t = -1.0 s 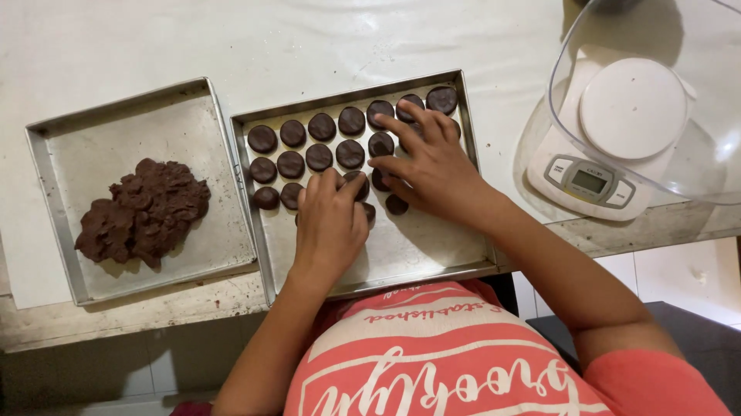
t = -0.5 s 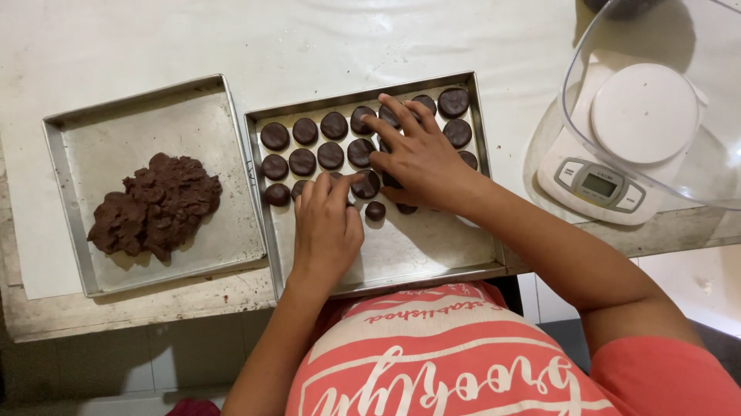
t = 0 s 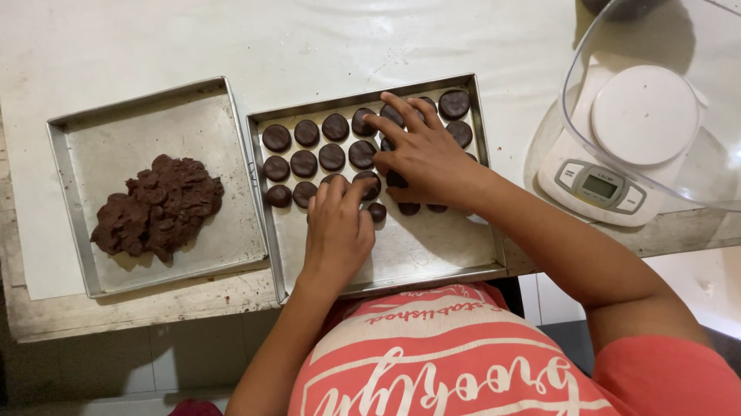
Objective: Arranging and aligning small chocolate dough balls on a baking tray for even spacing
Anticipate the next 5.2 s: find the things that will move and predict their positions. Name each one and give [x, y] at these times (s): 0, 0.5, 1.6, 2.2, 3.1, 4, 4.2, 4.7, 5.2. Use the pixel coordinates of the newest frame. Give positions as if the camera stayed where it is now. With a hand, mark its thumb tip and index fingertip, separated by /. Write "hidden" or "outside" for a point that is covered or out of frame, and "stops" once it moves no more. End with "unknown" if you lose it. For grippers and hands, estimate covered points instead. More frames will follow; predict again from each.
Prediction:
left hand: [358, 216]/[372, 186] [368, 213]/[380, 182] [387, 211]/[391, 193] [375, 211]/[384, 190] [382, 213]/[391, 179] [338, 218]/[349, 199] [342, 220]/[349, 204] [345, 216]/[350, 204] [348, 216]/[354, 200]
right hand: [394, 190]/[390, 170] [394, 188]/[393, 172] [409, 159]/[396, 175] [413, 153]/[402, 163] [424, 169]/[418, 165] [385, 188]/[381, 162] [374, 198]/[361, 171] [386, 193]/[358, 174] [388, 191]/[363, 171]

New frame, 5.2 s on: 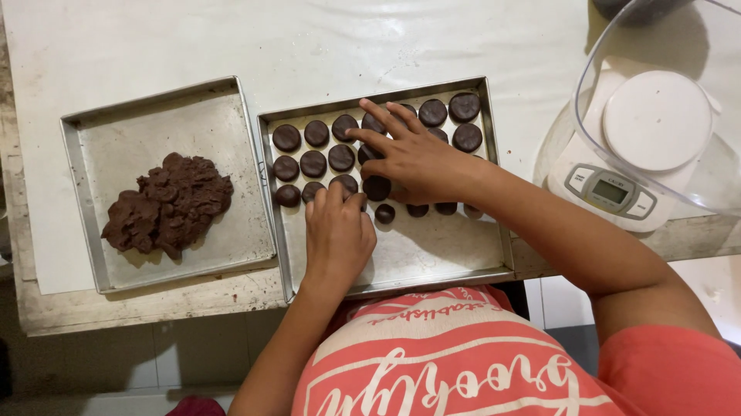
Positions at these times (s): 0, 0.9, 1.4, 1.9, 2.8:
left hand: [357, 217]/[363, 201] [365, 210]/[369, 195] [367, 218]/[371, 184] [346, 221]/[350, 187] [328, 225]/[334, 206]
right hand: [397, 192]/[373, 172] [401, 191]/[383, 168] [401, 186]/[382, 174] [402, 186]/[373, 182] [338, 177]/[334, 177]

